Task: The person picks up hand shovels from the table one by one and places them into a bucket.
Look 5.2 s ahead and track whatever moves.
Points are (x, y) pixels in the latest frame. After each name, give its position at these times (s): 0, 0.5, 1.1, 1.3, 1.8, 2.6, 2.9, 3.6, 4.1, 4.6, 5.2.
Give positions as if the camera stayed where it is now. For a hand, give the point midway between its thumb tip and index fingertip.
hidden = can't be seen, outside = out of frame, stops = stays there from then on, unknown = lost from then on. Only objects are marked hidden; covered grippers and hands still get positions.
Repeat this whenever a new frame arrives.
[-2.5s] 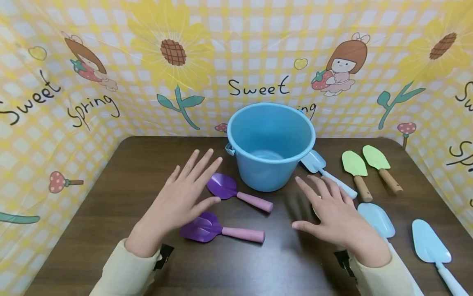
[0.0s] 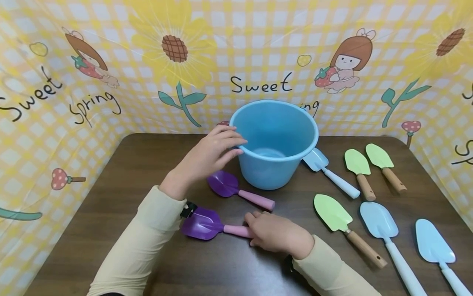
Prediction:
purple square shovel with pink handle: (222, 229) (222, 226) (225, 226) (228, 227) (239, 224) (263, 207) (269, 206) (278, 194) (285, 166) (288, 134) (284, 124)
right hand: (242, 235) (245, 229) (245, 227) (249, 225) (259, 220) (283, 208) (290, 206) (299, 195) (306, 172) (309, 143) (304, 127)

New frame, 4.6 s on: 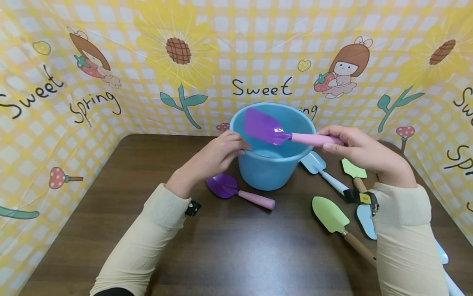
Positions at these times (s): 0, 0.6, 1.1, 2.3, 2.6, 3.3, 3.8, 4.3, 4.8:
purple square shovel with pink handle: (289, 136) (284, 127) (278, 126) (271, 140) (269, 142) (266, 146) (266, 147) (269, 150) (272, 154)
right hand: (309, 145) (304, 130) (297, 125) (283, 132) (279, 132) (272, 135) (270, 132) (274, 129) (274, 127)

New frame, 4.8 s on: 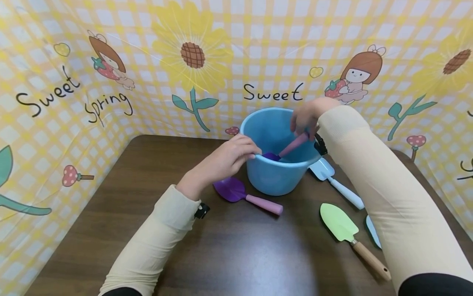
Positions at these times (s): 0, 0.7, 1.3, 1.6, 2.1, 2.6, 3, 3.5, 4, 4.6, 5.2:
right hand: (284, 132) (286, 115) (303, 106) (311, 129) (281, 179) (262, 192) (252, 193) (247, 195) (246, 201) (244, 210) (247, 211)

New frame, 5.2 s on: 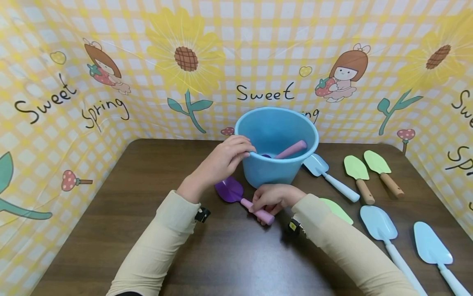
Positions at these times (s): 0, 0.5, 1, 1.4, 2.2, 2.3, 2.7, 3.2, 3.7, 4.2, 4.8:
purple pointed shovel with pink handle: (242, 201) (243, 201) (244, 206) (244, 212) (260, 213) (262, 212) (269, 211) (282, 206) (288, 204) (295, 194) (304, 168)
right hand: (244, 209) (244, 209) (246, 211) (251, 217) (267, 214) (268, 214) (275, 211) (288, 207) (295, 205) (303, 196) (311, 174)

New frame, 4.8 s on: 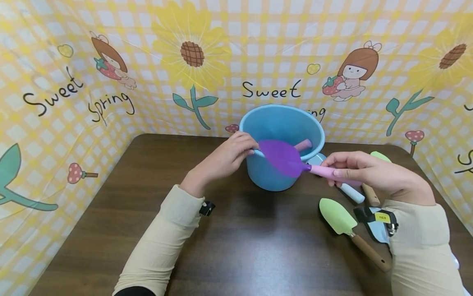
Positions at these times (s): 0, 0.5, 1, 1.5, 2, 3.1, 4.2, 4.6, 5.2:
purple pointed shovel with pink handle: (310, 168) (307, 147) (307, 135) (302, 130) (295, 127) (289, 135) (281, 143) (282, 145) (281, 148)
right hand: (317, 174) (314, 153) (313, 142) (309, 132) (300, 130) (292, 138) (283, 139) stops

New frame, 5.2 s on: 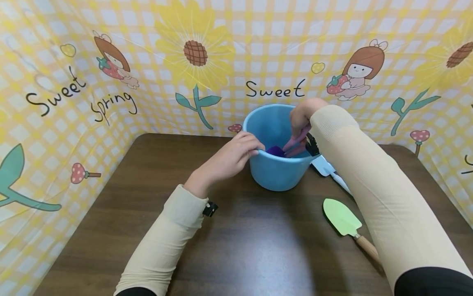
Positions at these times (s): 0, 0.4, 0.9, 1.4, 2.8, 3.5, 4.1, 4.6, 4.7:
light blue square shovel: (334, 175) (334, 175) (334, 175) (334, 175) (334, 175) (336, 177) (337, 174) (338, 167) (339, 165)
right hand: (286, 138) (287, 135) (284, 127) (289, 115) (351, 171) (343, 188) (343, 188) (345, 174) (345, 170)

